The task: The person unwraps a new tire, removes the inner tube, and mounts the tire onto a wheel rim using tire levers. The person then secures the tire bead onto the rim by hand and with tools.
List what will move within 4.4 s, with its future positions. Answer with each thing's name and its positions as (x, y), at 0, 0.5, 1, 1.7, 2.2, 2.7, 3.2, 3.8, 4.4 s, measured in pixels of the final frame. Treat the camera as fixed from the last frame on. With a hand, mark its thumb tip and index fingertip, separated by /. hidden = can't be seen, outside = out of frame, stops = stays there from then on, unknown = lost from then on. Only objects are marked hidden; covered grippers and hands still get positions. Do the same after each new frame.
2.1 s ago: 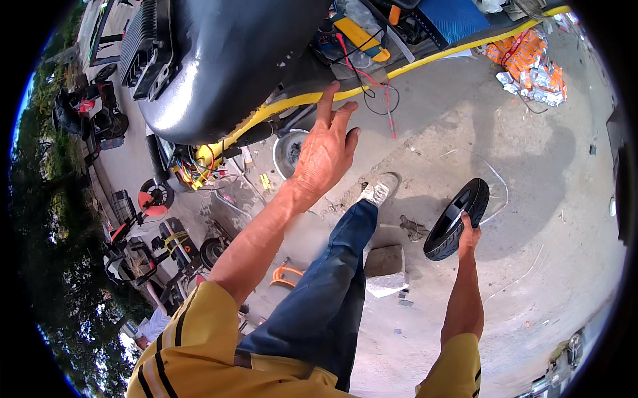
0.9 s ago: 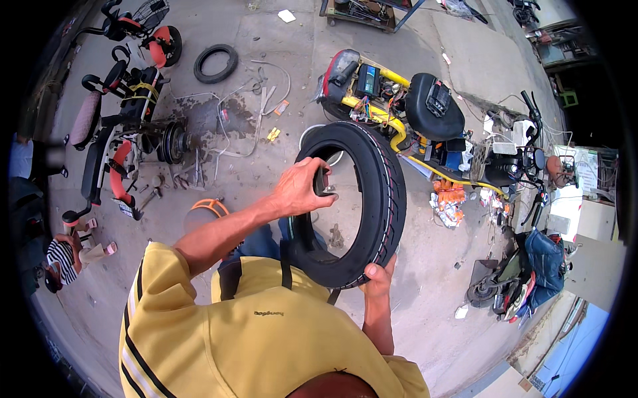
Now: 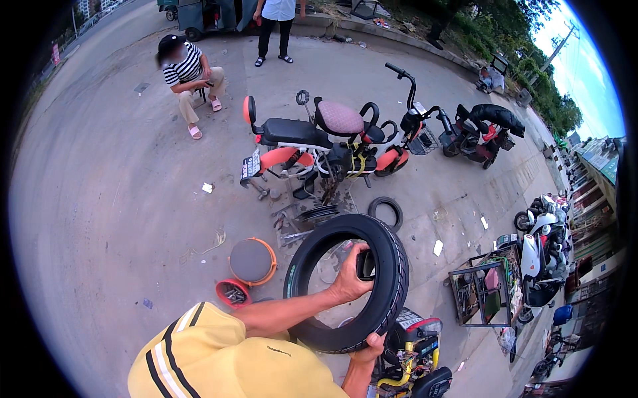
new black tire: (346, 283) (382, 285) (364, 284) (370, 306) (354, 344) (351, 337) (348, 330) (358, 323) (367, 315)
small black plastic piece: (366, 265) (350, 281) (305, 269) (258, 254) (213, 164) (218, 231) (226, 281) (236, 283) (241, 276)
left hand: (383, 279)/(373, 249) (355, 298)/(355, 279) (363, 332)/(377, 318) (263, 238)/(264, 241) (220, 163)/(216, 158) (244, 286)/(244, 293) (226, 283)/(225, 284) (234, 284)/(231, 283) (242, 271)/(239, 271)
right hand: (371, 336)/(369, 310) (390, 358)/(399, 307) (357, 354)/(371, 316) (380, 321)/(383, 314) (344, 332)/(341, 337) (339, 326)/(334, 331) (341, 327)/(336, 331) (349, 310)/(343, 315) (351, 304)/(345, 309)

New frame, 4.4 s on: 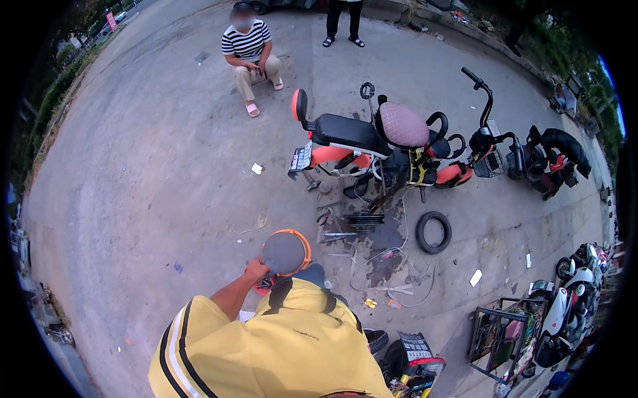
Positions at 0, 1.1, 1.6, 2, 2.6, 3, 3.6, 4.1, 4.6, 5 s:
new black tire: (376, 341) hidden (388, 334) (380, 329) (368, 320) (365, 313) (367, 318) (378, 316) (379, 273) (355, 231)
small black plastic piece: (267, 273) (366, 219) (392, 215) (380, 245) (419, 142) hidden hidden hidden hidden hidden
left hand: (268, 269)/(266, 267) (363, 220)/(360, 216) (391, 213)/(389, 214) (381, 242)/(378, 242) (417, 137)/(414, 140) (421, 100)/(421, 100) (309, 252)/(302, 251) (293, 270)/(283, 274) (273, 252)/(262, 257) (242, 220)/(235, 222)
right hand: (365, 327)/(358, 329) (378, 318)/(372, 320) (378, 316)/(371, 317) (373, 315)/(365, 316) (361, 318)/(352, 319) (357, 312)/(349, 313) (368, 320)/(361, 318) (391, 314)/(379, 314) (396, 272)/(385, 275) (367, 243)/(359, 243)

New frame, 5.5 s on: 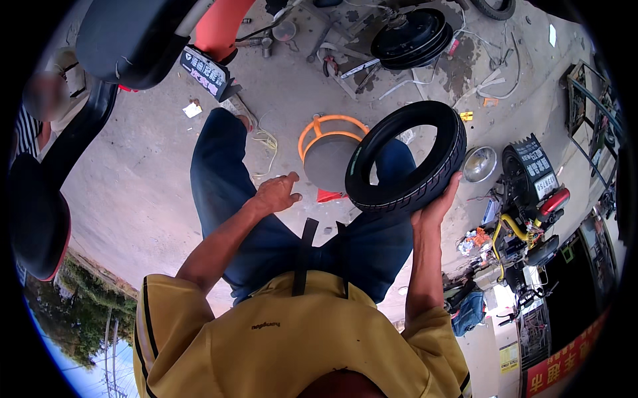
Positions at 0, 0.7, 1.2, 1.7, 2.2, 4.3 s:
new black tire: (406, 157) (443, 109) (455, 70) (428, 72) (426, 91) (399, 105)
orange stool with grey seat: (334, 154) (348, 157) (352, 132) (362, 141) stops
left hand: (298, 199)/(295, 181) (334, 162)/(339, 141) (334, 141)/(334, 133) (383, 122)/(368, 82) (393, 115)/(387, 88) (380, 90)/(373, 73)
right hand: (462, 173)/(442, 156) (487, 109)/(471, 97) (503, 68)/(492, 57) (471, 52)/(459, 42) (481, 89)/(461, 73) (426, 97)/(444, 93)

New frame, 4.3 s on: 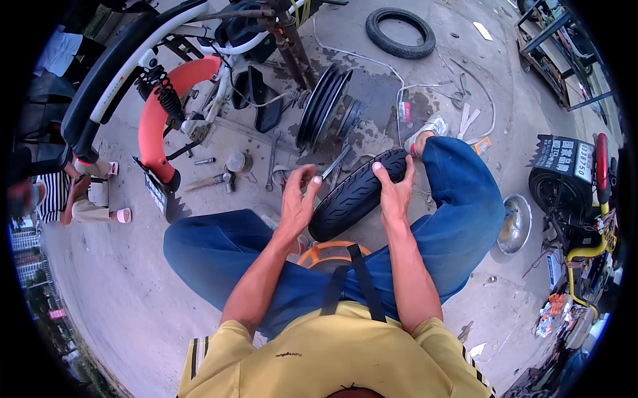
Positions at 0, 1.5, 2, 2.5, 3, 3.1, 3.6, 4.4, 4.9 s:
new black tire: (359, 195) (362, 195) (361, 193) (349, 185) (357, 194) (355, 192) (342, 162) (341, 128) (324, 124)
left hand: (320, 181)/(311, 168) (302, 122)/(297, 123) (318, 164)/(304, 154) (334, 198)/(312, 179) (342, 217)/(319, 186) (336, 213)/(312, 184) (296, 187)/(284, 170) (339, 168)/(305, 147) (335, 158)/(304, 135)
right hand: (378, 164)/(408, 155) (372, 173)/(406, 161) (374, 169)/(397, 160) (417, 164)/(438, 163) (410, 164)/(425, 164) (414, 164)/(427, 164) (420, 165)/(420, 164) (386, 112)/(377, 113) (361, 109)/(349, 110)

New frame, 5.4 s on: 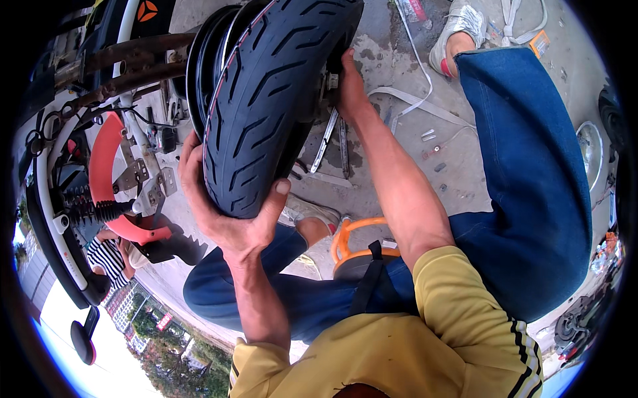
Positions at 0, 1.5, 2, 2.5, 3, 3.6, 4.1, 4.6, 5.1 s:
new black tire: (274, 99) (264, 92) (254, 90) (264, 76) (265, 79) (268, 84) (252, 88) (256, 76) (264, 75)
flat metal tire lever: (325, 139) (325, 139) (325, 139) (325, 139) (325, 139) (325, 139) (341, 150) (372, 189) (400, 98)
left hand: (279, 182)/(202, 148) (283, 177)/(188, 149) (274, 167)/(193, 151) (262, 87)/(196, 97) (259, 110)/(192, 106) (263, 85)/(196, 83) (250, 84)/(195, 85) (267, 71)/(200, 66) (270, 69)/(204, 61)
right hand: (349, 50)/(324, 49) outside outside outside/(307, 3) (333, 14)/(318, 20) (346, 107)/(360, 86) (371, 122)/(376, 114) (393, 206)/(394, 209) (406, 135)/(412, 131)

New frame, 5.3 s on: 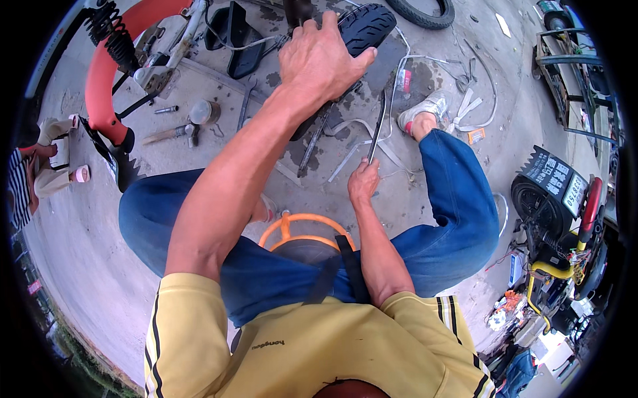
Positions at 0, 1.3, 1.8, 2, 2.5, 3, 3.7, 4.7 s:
new black tire: (344, 55) (335, 76) (335, 76) (335, 76) (335, 76) (341, 70) (339, 61) (341, 62)
flat metal tire lever: (377, 129) (363, 171) (347, 189) (353, 177) (359, 176) (496, 156) (424, 114) (363, 142)
left hand: (370, 52)/(329, 19) (355, 182)/(343, 172) (268, 174)/(266, 169) (265, 161)/(266, 151) (290, 164)/(282, 157) (324, 123)/(277, 78) (315, 100)/(283, 67) (325, 88)/(288, 58)
right hand: (364, 157)/(367, 161) (353, 214)/(341, 227) (350, 218)/(341, 229) (351, 221)/(342, 229) (355, 221)/(343, 226) (468, 154)/(468, 140) (388, 136)/(378, 137) (372, 168)/(376, 167)

